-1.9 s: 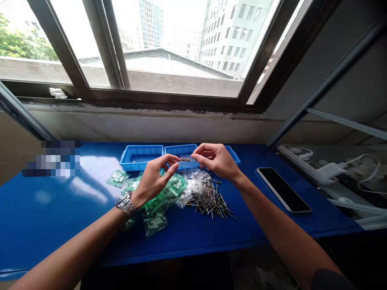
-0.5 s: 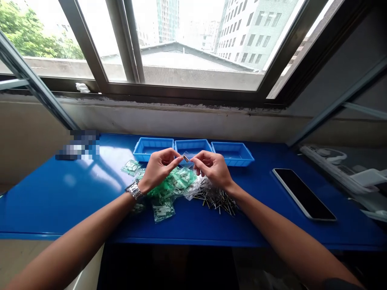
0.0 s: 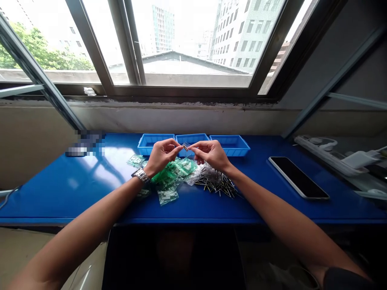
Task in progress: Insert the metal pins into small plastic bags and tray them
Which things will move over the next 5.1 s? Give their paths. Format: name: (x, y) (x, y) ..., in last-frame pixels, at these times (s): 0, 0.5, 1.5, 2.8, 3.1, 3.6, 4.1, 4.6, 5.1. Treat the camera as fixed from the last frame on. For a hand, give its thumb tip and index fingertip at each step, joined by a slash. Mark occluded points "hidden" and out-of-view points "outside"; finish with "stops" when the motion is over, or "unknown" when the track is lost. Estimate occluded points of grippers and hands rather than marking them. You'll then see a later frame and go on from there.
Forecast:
small clear bag with metal pin: (186, 148) (187, 146) (182, 148) (199, 137) (199, 145) stops
small clear bag with metal pin: hidden hidden hidden hidden hidden hidden hidden (203, 164) (199, 153)
left hand: (186, 147)/(182, 152) (184, 151)/(185, 147) (183, 149)/(179, 153) (178, 146)/(179, 151) (181, 150)/(181, 155) (185, 156)/(185, 161) (185, 157)/(186, 161) (185, 156)/(186, 160) (188, 147)/(188, 150)
right hand: (190, 149)/(187, 150) (192, 149)/(188, 144) (190, 153)/(189, 144) (204, 133)/(203, 140) (209, 134)/(206, 140) (218, 157)/(221, 161) (209, 176)/(208, 166) (208, 170)/(207, 169) (202, 150)/(200, 155)

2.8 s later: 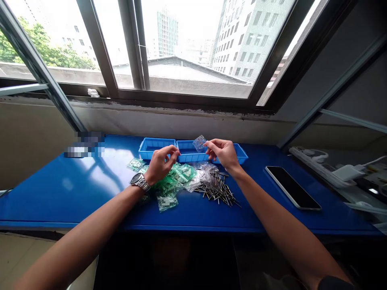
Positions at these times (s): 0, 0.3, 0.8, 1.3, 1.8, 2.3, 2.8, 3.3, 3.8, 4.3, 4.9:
small clear bag with metal pin: (200, 143) (199, 151) stops
small clear bag with metal pin: hidden hidden hidden hidden (203, 168) (200, 158) (195, 158) (194, 154) (194, 152) (194, 156) (194, 157)
left hand: (179, 151)/(180, 157) (182, 156)/(182, 161) (186, 162)/(185, 167) (186, 163)/(187, 167) (186, 163)/(186, 167) (190, 154)/(189, 156) (193, 161)/(191, 163) (189, 158)/(192, 156) (187, 156)/(191, 151) (190, 158)/(189, 160) (191, 159)/(189, 161)
right hand: (206, 141)/(204, 147) (210, 142)/(206, 147) (218, 164)/(221, 168) (208, 183)/(207, 172) (207, 177)/(206, 176) (202, 157)/(200, 161) (197, 162)/(197, 163) (199, 160)/(196, 154) (199, 161)/(196, 151) (199, 159)/(198, 159) (199, 160)/(198, 160)

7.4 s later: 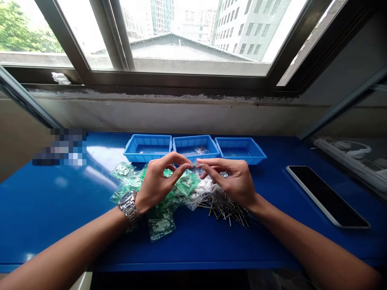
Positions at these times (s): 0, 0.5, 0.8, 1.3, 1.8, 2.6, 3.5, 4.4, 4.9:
small clear bag with metal pin: (196, 166) (206, 145) (195, 153) (195, 153) (195, 153) (195, 153) (195, 153) hidden hidden
small clear bag with metal pin: hidden hidden hidden hidden (213, 175) (199, 170) (193, 168) (193, 159) (195, 168)
left hand: (190, 166)/(192, 165) (186, 163)/(190, 167) (188, 165)/(191, 170) (191, 168)/(194, 173) (191, 169)/(194, 174) (195, 171)/(194, 166) (191, 166)/(191, 165) (186, 163)/(191, 157) (193, 168)/(190, 171)
right hand: (203, 170)/(197, 163) (222, 143)/(211, 147) (211, 166)/(208, 166) (209, 177)/(208, 173) (211, 177)/(211, 181) (206, 162)/(209, 165) (200, 171)/(197, 168) (202, 168)/(197, 155) (202, 170)/(201, 177)

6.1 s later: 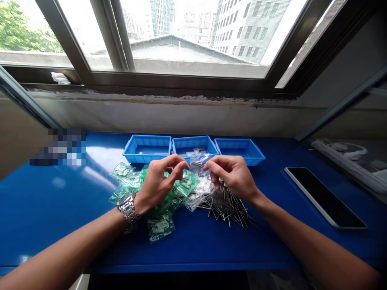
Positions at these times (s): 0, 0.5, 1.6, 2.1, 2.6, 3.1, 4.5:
small clear bag with metal pin: (197, 164) (196, 152) hidden hidden hidden hidden hidden
small clear bag with metal pin: hidden hidden (205, 165) (193, 170) (193, 162) stops
left hand: (189, 163)/(190, 170) (188, 165)/(189, 176) (192, 167)/(193, 164) (193, 170)/(192, 172) (187, 167)/(190, 163) (187, 166)/(190, 159) (187, 165)/(189, 158)
right hand: (207, 163)/(204, 172) (213, 164)/(212, 168) (212, 157)/(214, 161) (199, 171)/(199, 172) (202, 168)/(196, 160) (204, 169)/(197, 157) (204, 167)/(199, 154)

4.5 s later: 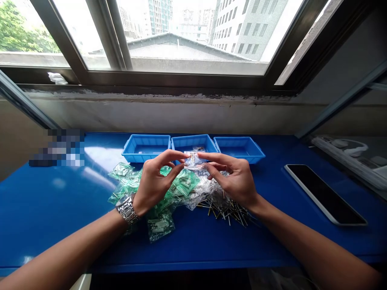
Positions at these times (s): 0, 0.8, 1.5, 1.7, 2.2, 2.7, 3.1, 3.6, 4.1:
small clear bag with metal pin: (193, 159) (198, 151) hidden hidden hidden hidden hidden hidden hidden
small clear bag with metal pin: hidden hidden (214, 173) (214, 173) (210, 169) (198, 165) (193, 168) (193, 165) (193, 160)
left hand: (186, 164)/(188, 157) (188, 165)/(187, 172) (188, 167)/(188, 172) (189, 167)/(188, 172) (189, 167)/(188, 172) (196, 174)/(192, 167) (189, 162)/(189, 169) (186, 161)/(190, 165) (187, 164)/(191, 157)
right hand: (204, 165)/(198, 153) (216, 150)/(208, 153) (214, 176)/(214, 176) (215, 172)/(220, 178) (215, 170)/(215, 174) (204, 163)/(197, 168) (200, 168)/(196, 171) (201, 165)/(195, 167) (202, 169)/(197, 153)

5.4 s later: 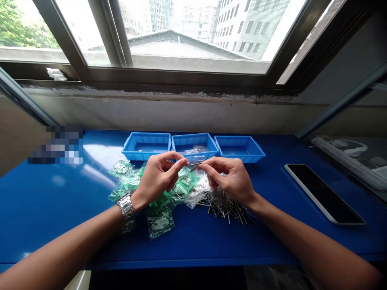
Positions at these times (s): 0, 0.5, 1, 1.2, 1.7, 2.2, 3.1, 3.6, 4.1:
small clear bag with metal pin: (195, 166) (195, 159) (196, 162) (202, 154) (198, 149) (198, 149) hidden hidden hidden
small clear bag with metal pin: hidden hidden hidden hidden hidden (216, 171) (198, 163) (194, 167) (196, 159)
left hand: (191, 163)/(188, 169) (188, 163)/(190, 159) (191, 163)/(186, 173) (188, 159)/(188, 169) (190, 164)/(190, 174) (192, 166)/(191, 176) (194, 166)/(193, 164) (195, 168)/(192, 169) (189, 165)/(194, 155)
right hand: (201, 167)/(197, 171) (205, 165)/(198, 153) (201, 168)/(199, 176) (208, 156)/(204, 164) (218, 150)/(215, 157) (215, 174)/(220, 170) (205, 163)/(202, 162) (200, 168)/(196, 170) (206, 167)/(197, 154)

